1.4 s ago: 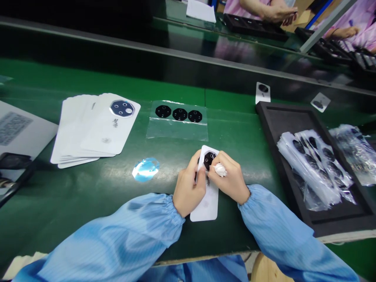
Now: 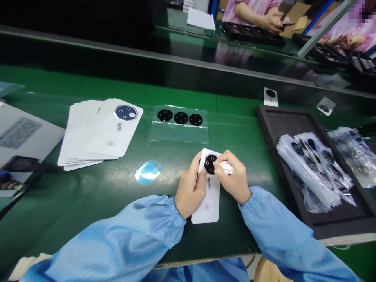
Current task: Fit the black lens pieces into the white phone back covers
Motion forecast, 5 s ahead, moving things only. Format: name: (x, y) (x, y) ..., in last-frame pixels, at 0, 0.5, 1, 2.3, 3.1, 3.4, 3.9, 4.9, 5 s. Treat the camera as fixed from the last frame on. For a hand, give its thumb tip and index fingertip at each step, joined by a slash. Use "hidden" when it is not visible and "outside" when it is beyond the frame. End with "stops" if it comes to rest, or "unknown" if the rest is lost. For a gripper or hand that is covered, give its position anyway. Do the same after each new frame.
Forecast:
white phone back cover: (207, 186) (208, 188) (207, 188) (211, 200) (212, 200) (212, 201) (213, 196) (216, 192) (216, 192)
small white wiping cloth: (227, 168) (219, 169) (219, 169) (250, 174) (253, 178) (253, 179) (253, 185) (257, 191) (258, 191)
left hand: (204, 170)/(206, 151) (205, 172)/(204, 153) (205, 172)/(205, 153) (201, 181)/(199, 157) (204, 180)/(202, 158) (204, 180)/(201, 158) (203, 181)/(200, 158) (203, 184)/(203, 160) (203, 184)/(203, 159)
right hand: (217, 163)/(218, 167) (212, 166)/(211, 169) (213, 166)/(212, 169) (239, 167)/(238, 170) (241, 172)/(241, 173) (240, 172)/(240, 173) (235, 182)/(238, 178) (239, 188)/(242, 183) (240, 188)/(243, 184)

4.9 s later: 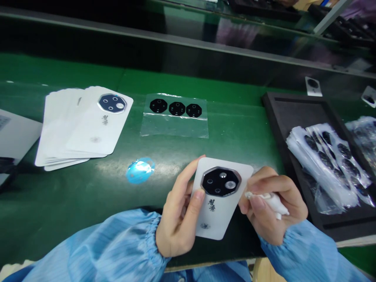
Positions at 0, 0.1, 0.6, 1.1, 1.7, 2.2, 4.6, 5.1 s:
white phone back cover: (217, 201) (218, 201) (219, 205) (218, 211) (217, 217) (217, 217) (212, 193) (212, 193)
left hand: (202, 190)/(202, 159) (202, 190)/(202, 159) (202, 190)/(203, 157) (203, 189)/(204, 157) (209, 184)/(208, 158) (209, 182)/(209, 157) (210, 112)/(203, 100) (213, 118)/(198, 101)
right hand: (247, 195)/(251, 192) (248, 196)/(252, 193) (249, 195)/(254, 193) (253, 191)/(255, 190) (256, 188)/(256, 187) (255, 187)/(255, 188) unknown

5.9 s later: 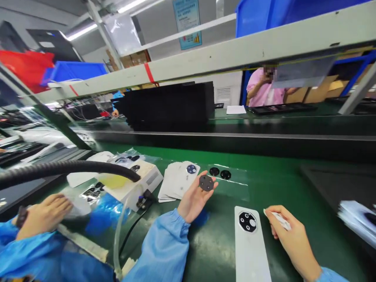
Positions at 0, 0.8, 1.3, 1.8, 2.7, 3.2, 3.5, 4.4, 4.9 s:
small white wiping cloth: (281, 220) (266, 226) (266, 226) stops
black octagonal lens piece: (206, 183) (251, 220) (249, 216) (250, 217) stops
left hand: (200, 179)/(207, 173) (252, 234)/(254, 211) (250, 230)/(251, 209) (251, 231)/(251, 211) (253, 231)/(252, 211) (254, 232)/(253, 211) (249, 228)/(253, 210) (248, 228)/(252, 207) (249, 235)/(248, 204)
right hand: (266, 211)/(268, 215) (259, 238)/(256, 215) (257, 236)/(252, 213) (257, 236)/(254, 217) (257, 237)/(253, 218) (256, 237)/(250, 216) (257, 236)/(251, 216) (258, 236)/(254, 210) (260, 238)/(246, 221)

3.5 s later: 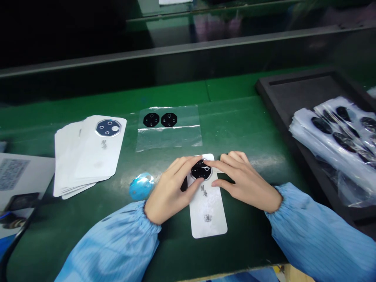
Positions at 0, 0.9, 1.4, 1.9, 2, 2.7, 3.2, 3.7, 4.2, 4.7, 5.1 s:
white phone back cover: (206, 196) (206, 196) (206, 196) (205, 209) (204, 213) (216, 257) (240, 98) (261, 43) stops
small white wiping cloth: (219, 170) (221, 169) (221, 170) (232, 162) (230, 174) (232, 180) (260, 144) (249, 148) (242, 152) (242, 154) (219, 170)
black octagonal lens piece: (201, 170) (201, 169) (201, 170) (201, 176) (201, 177) (209, 194) (232, 76) (238, 32) stops
white phone back cover: (102, 146) (102, 146) (102, 146) (102, 146) (102, 146) (102, 146) (102, 146) (102, 146) (107, 144) (131, 148) (204, 204)
blue protective film: (108, 128) (108, 128) (108, 128) (108, 128) (108, 128) (108, 128) (108, 128) (108, 128) (113, 124) (130, 116) (204, 177)
left hand: (202, 178)/(205, 158) (201, 177)/(204, 155) (203, 184)/(199, 152) (202, 182)/(195, 152) (200, 180)/(187, 148) (194, 173)/(195, 163) (212, 106)/(208, 104) (190, 82)/(182, 74) (98, 139)/(90, 132) (120, 151)/(109, 129) (196, 193)/(193, 175)
right hand: (211, 181)/(204, 162) (212, 181)/(207, 156) (215, 181)/(199, 170) (212, 174)/(212, 153) (208, 182)/(211, 169) (207, 187)/(217, 184) (250, 138)/(241, 135) (238, 144)/(232, 143) (227, 151)/(225, 147) (225, 154)/(223, 149) (206, 189)/(205, 162)

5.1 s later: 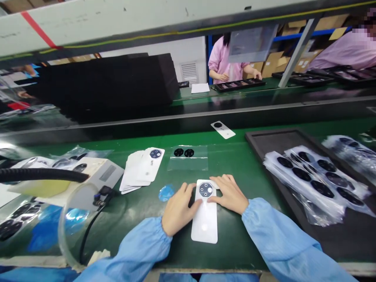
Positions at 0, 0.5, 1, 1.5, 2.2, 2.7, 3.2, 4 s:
blue protective film: (206, 190) (206, 190) (206, 190) (206, 190) (206, 190) (206, 190) (205, 189) (204, 199)
left hand: (200, 199)/(200, 187) (206, 183)/(206, 184) (208, 183)/(206, 182) (205, 183)/(207, 183) (203, 187)/(206, 186) (208, 182)/(205, 181) (205, 182)/(206, 183) (194, 197)/(197, 200)

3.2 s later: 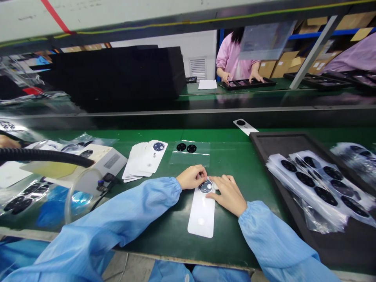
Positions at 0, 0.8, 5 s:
blue protective film: (205, 185) (203, 194) hidden
left hand: (206, 178)/(206, 179) (194, 192)/(196, 194) unknown

